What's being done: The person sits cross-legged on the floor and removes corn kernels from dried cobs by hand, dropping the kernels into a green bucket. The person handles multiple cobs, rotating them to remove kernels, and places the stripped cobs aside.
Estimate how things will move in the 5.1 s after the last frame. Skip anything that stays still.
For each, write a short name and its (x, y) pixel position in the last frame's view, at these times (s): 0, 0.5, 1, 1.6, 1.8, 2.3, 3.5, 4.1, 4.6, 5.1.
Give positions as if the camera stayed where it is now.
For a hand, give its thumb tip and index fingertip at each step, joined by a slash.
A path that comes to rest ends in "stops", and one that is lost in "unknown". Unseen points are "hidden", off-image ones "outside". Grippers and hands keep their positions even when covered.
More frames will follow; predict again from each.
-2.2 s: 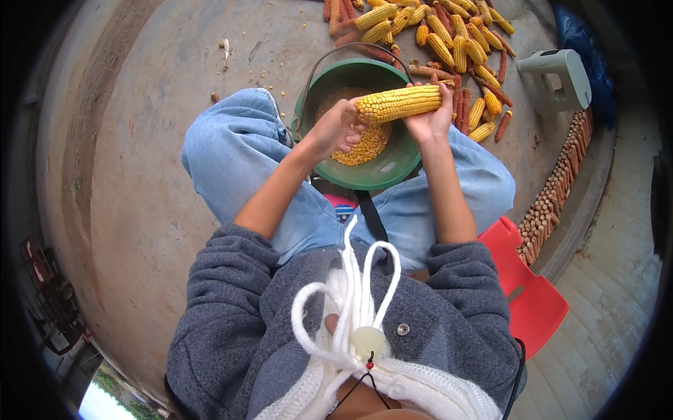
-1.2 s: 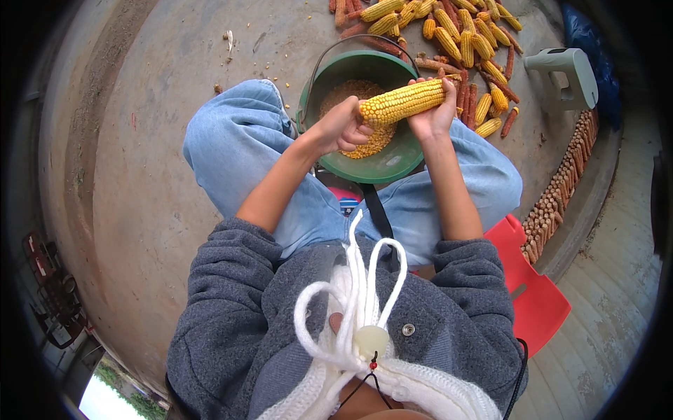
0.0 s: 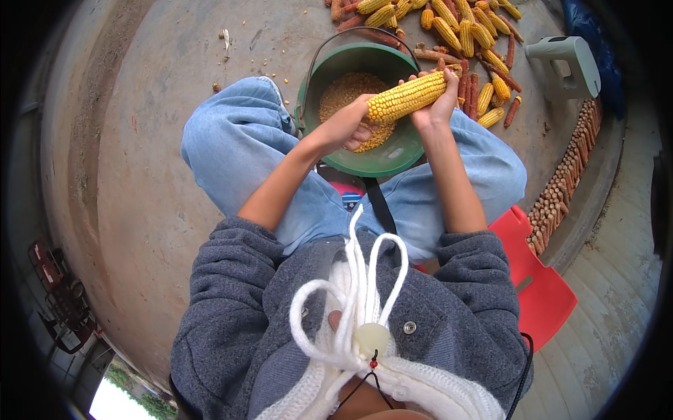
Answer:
yellow ear of dried corn: (407, 98) (411, 95) (408, 92) (407, 92) (405, 86) (400, 64) (413, 81) (413, 89) (412, 100) (409, 100)
left hand: (372, 103)/(388, 99) (374, 101)/(389, 102) (370, 90)/(390, 105) (368, 93)/(385, 107) (364, 82)/(381, 100) (355, 63)/(366, 81) (376, 71)/(386, 88) (368, 87)/(378, 104) (373, 100)/(374, 116) (367, 106)/(366, 111)
right hand: (447, 70)/(433, 73) (454, 72)/(439, 74) (451, 72)/(435, 73) (453, 70)/(430, 71) (450, 65)/(428, 66) (445, 41)/(412, 39) (453, 77)/(430, 70) (454, 71)/(434, 67) (451, 84)/(426, 79) (449, 83)/(424, 76)

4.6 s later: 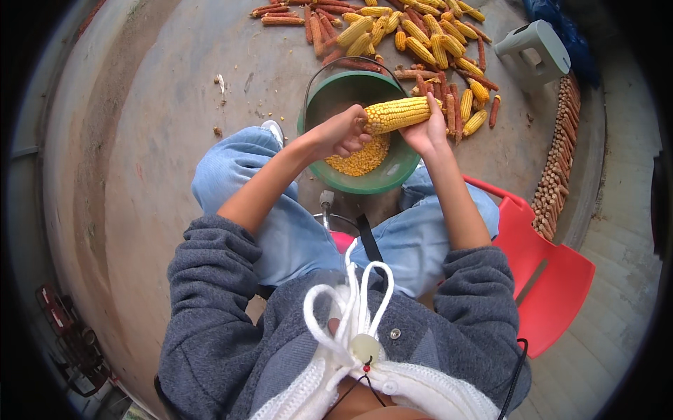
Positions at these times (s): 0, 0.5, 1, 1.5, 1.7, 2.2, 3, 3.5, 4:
left hand: (366, 118)/(369, 132) (361, 124)/(361, 130) (358, 124)/(364, 115) (366, 105)/(380, 117) (367, 106)/(381, 114) (367, 104)/(381, 121) (368, 105)/(379, 119) (374, 113)/(383, 113) (364, 103)/(375, 106)
right hand: (431, 93)/(408, 94) (428, 92)/(406, 91) (431, 96)/(409, 94) (440, 94)/(415, 90) (443, 91)/(418, 86) (440, 91)/(418, 87) (439, 90)/(419, 89) (442, 90)/(424, 86) (440, 85)/(427, 84)

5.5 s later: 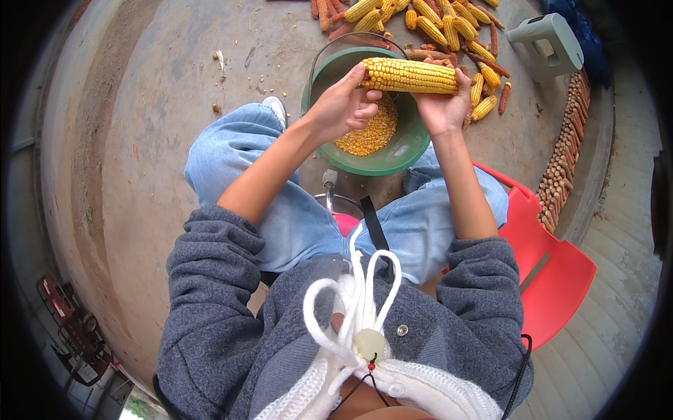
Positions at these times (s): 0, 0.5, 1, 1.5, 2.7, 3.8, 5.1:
left hand: (361, 66)/(385, 78) (368, 71)/(388, 78) (368, 73)/(389, 80) (363, 74)/(382, 81) (384, 86)/(389, 79) (385, 91)/(388, 80) (389, 109)/(392, 72)

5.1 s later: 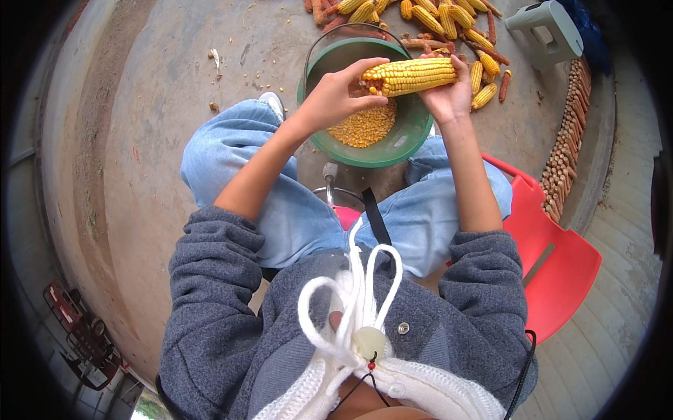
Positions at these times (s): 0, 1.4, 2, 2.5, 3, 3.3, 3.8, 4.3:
left hand: (385, 99)/(386, 61) (373, 69)/(383, 64) (368, 63)/(384, 62) (359, 53)/(386, 57) (365, 63)/(387, 60) (368, 63)/(385, 58) (383, 81)/(388, 57) (379, 73)/(383, 63)

